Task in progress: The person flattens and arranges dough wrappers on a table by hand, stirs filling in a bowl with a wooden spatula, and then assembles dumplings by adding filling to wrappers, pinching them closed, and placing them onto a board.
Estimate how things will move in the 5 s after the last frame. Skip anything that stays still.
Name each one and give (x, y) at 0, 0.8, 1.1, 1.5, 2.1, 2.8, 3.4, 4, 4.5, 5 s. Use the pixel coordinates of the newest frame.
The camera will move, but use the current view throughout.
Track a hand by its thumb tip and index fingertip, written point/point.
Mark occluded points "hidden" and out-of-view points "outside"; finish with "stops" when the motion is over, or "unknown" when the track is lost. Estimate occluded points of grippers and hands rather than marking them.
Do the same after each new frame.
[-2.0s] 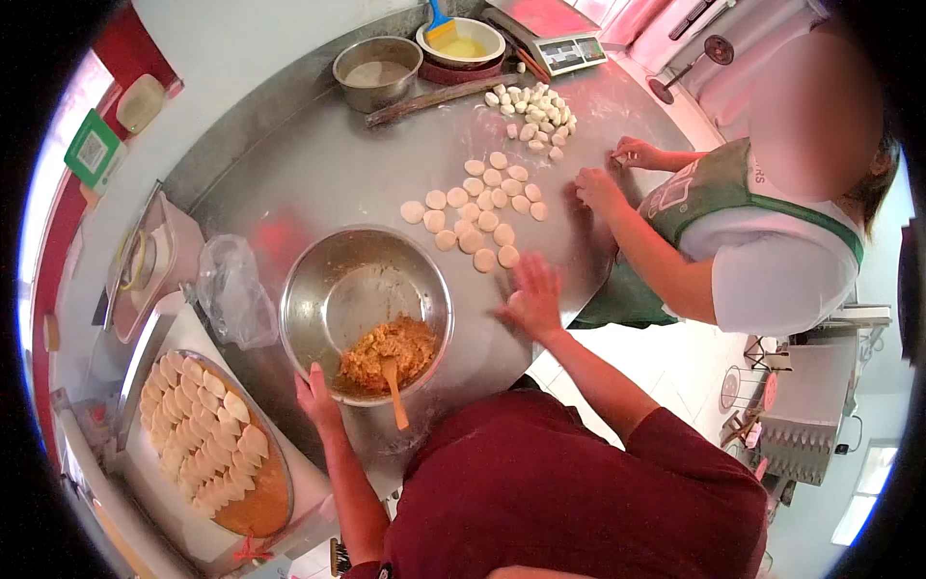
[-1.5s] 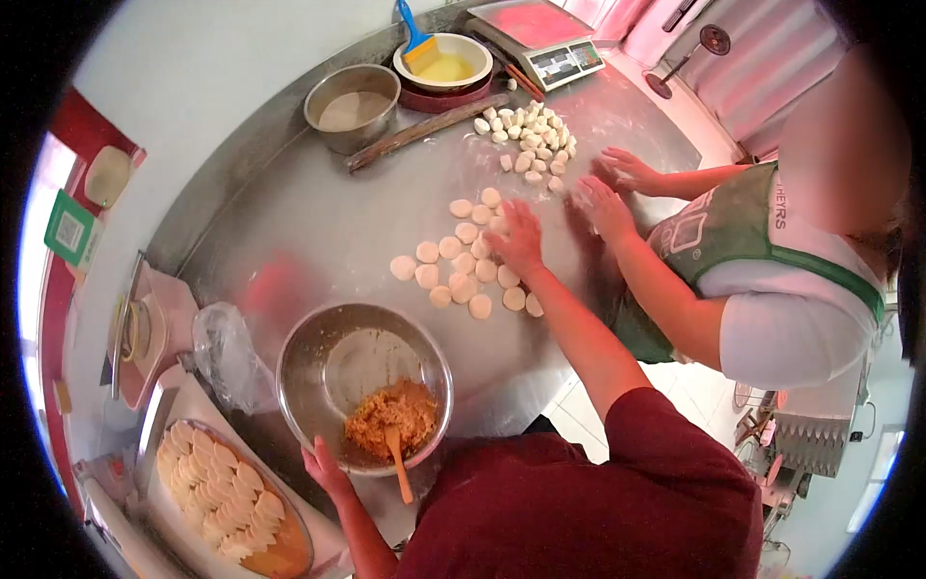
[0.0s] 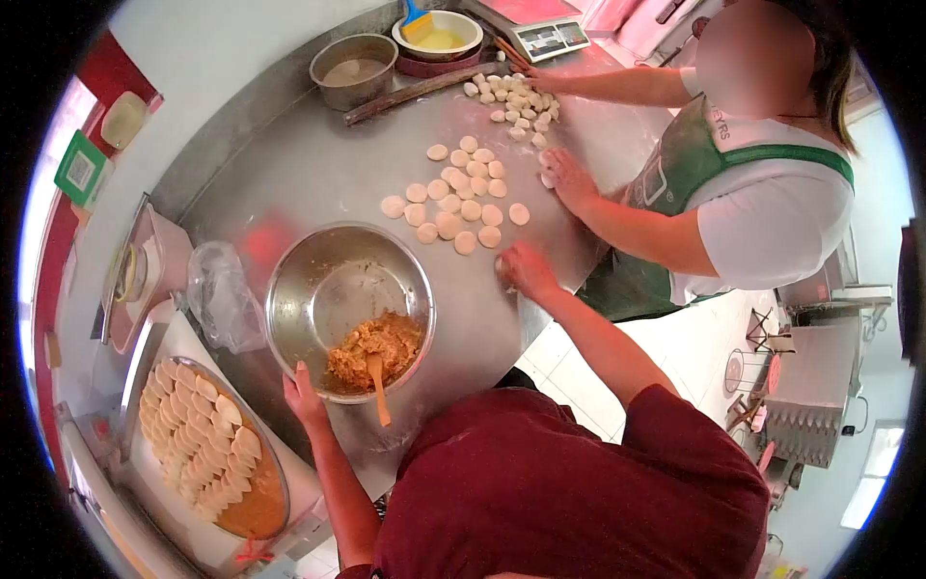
small dough piece: (502, 266) (507, 276) (509, 279) (488, 233) (471, 247) stops
small dough piece: hidden hidden hidden hidden hidden (515, 272) (514, 276) (516, 270) (476, 272) (476, 272)
left hand: (296, 364)/(296, 355) (295, 368)/(295, 358) (297, 367)/(296, 357) (296, 367)/(296, 358) (297, 373)/(297, 367) (296, 365)/(296, 355) (297, 365)/(298, 356) (296, 367)/(295, 358) (273, 336)/(260, 331) (285, 337)/(279, 333)
right hand: (505, 273)/(504, 260) (487, 246)/(500, 218) (520, 250)/(533, 232) (466, 279)/(465, 240) (481, 128)/(483, 126) (508, 279)/(520, 264) (508, 255)/(518, 231) (514, 235)/(523, 218) (517, 187)/(521, 179) (524, 194)/(526, 187)

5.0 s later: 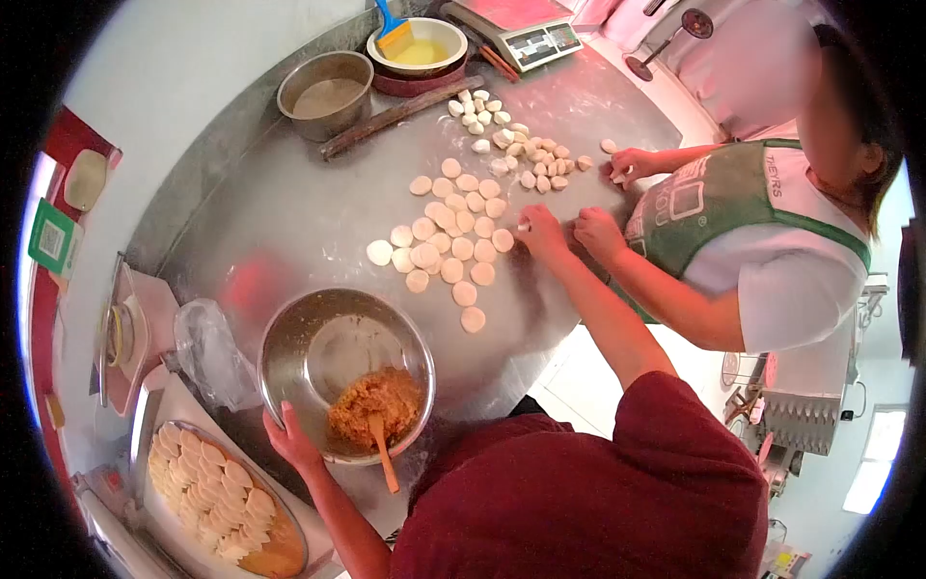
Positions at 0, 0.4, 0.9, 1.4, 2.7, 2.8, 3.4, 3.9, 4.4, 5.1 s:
small dough piece: (524, 226) (521, 298) (519, 302) (518, 306) (492, 279) stops
small dough piece: hidden hidden hidden hidden (520, 323) (520, 322) (500, 313) (483, 305) stops
small dough piece: hidden hidden hidden hidden hidden hidden hidden hidden (519, 293) (526, 314)
right hand: (519, 231)/(521, 222) (524, 316)/(534, 297) (515, 300)/(527, 276) (505, 265)/(516, 239) (519, 330)/(521, 318) (519, 333)/(520, 318) (503, 285)/(515, 257) (523, 268)/(527, 257) (519, 291)/(520, 283) (515, 292)/(525, 266)

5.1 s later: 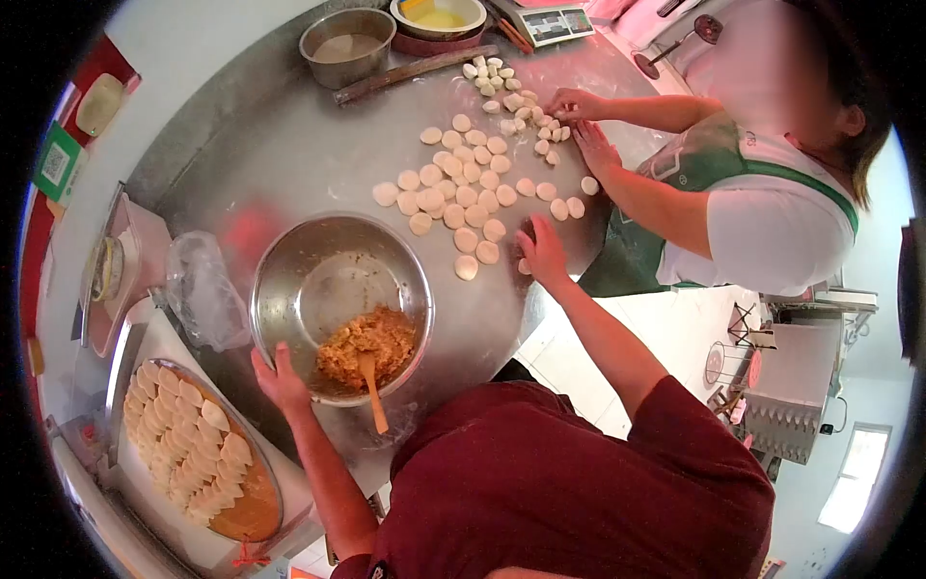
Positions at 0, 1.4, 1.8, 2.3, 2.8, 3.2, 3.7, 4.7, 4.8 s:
small dough piece: (525, 266) (501, 257) stops
small dough piece: hidden (514, 176) (527, 271) (528, 280) (523, 283) (520, 285) (518, 259) (512, 209) (512, 209)
right hand: (516, 243)/(527, 219) (518, 173)/(520, 159) (526, 286)/(528, 263) (525, 294)/(528, 274) (521, 273)/(529, 247) (513, 243)/(521, 220) (506, 266)/(521, 233) (529, 155)/(538, 141) (527, 153)/(534, 140)

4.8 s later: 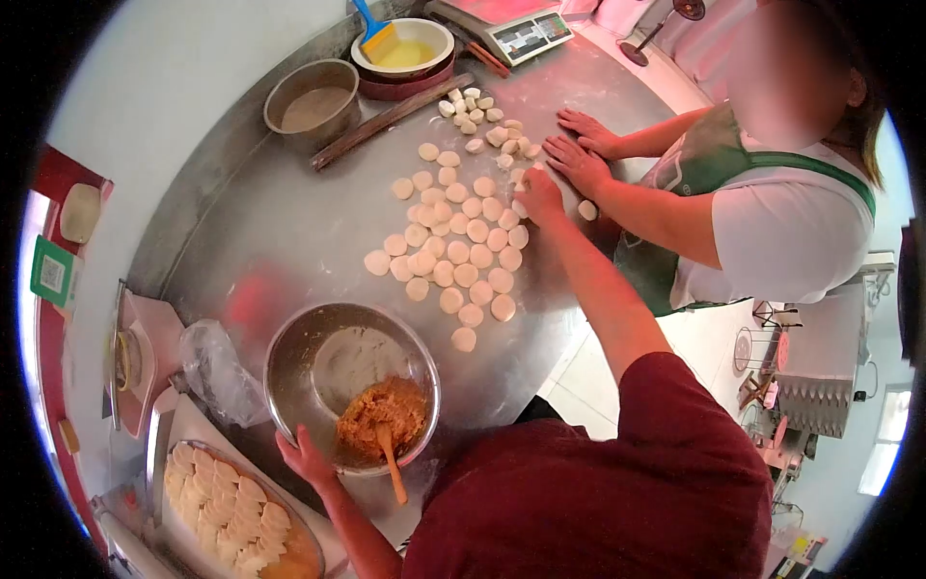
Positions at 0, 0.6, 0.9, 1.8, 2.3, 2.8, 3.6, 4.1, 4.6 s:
small dough piece: (521, 185) (533, 318) (535, 323) (533, 328) (532, 331) (519, 312) stops
small dough piece: hidden hidden hidden hidden hidden hidden (507, 205) (536, 318) (543, 334)
right hand: (517, 192)/(523, 176) (533, 306)/(537, 292) (535, 315)/(537, 304) (522, 286)/(537, 259) (527, 280)/(536, 258) (528, 224)/(544, 203) (507, 209)/(511, 200) (531, 306)/(532, 307) (533, 339)/(542, 321)

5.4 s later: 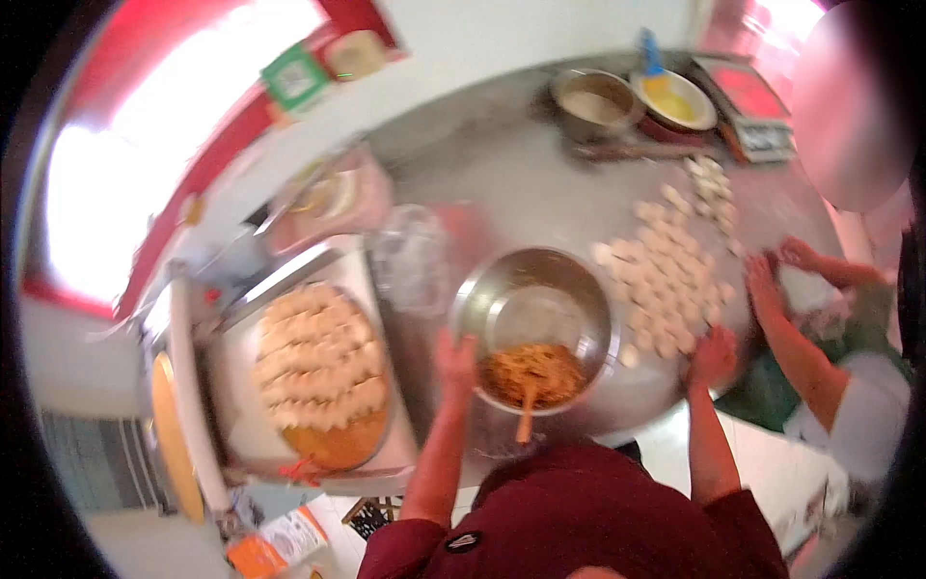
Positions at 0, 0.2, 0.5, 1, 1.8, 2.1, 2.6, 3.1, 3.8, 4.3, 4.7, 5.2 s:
small dough piece: hidden hidden hidden (667, 346) (689, 341) (689, 341) hidden hidden hidden hidden hidden hidden
right hand: (704, 339)/(717, 329) (708, 339)/(721, 328) (695, 349)/(713, 334) (680, 322)/(702, 300) (621, 334)/(622, 300) (615, 314)/(611, 286) (660, 300)/(676, 271) (697, 215)/(694, 203) (662, 384)/(668, 364) (656, 348)/(676, 321) (664, 337)/(680, 313) (664, 338)/(688, 310)

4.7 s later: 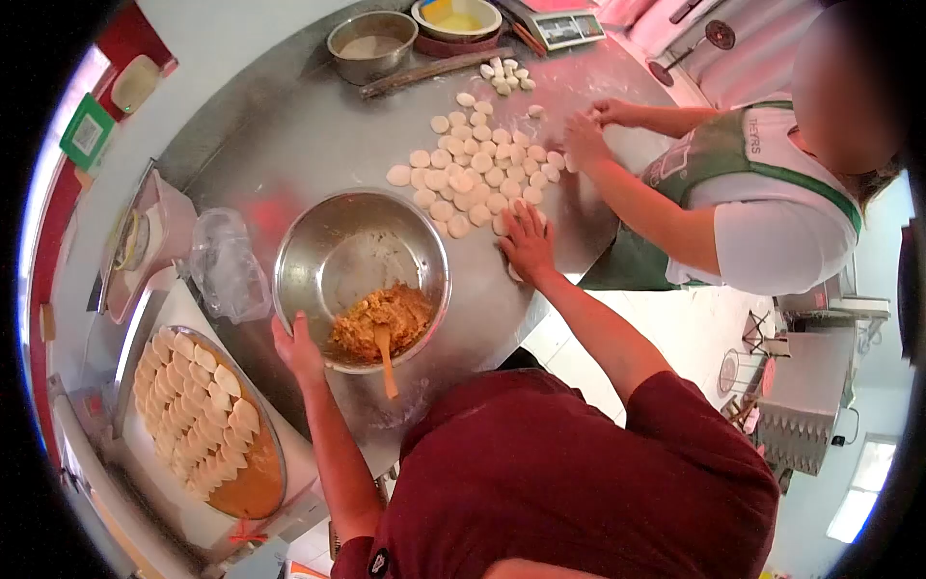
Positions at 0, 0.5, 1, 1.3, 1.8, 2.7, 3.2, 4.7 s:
small dough piece: (515, 272) (518, 269) (520, 229) stops
small dough piece: hidden hidden hidden hidden (545, 212) (545, 256) (540, 259) hidden
right hand: (503, 235)/(510, 206) (502, 236)/(516, 199) (501, 191)/(526, 160) (510, 98)/(507, 81) (544, 217)/(545, 205) (540, 240)/(552, 218) (536, 218)/(548, 197) (499, 96)/(495, 88)

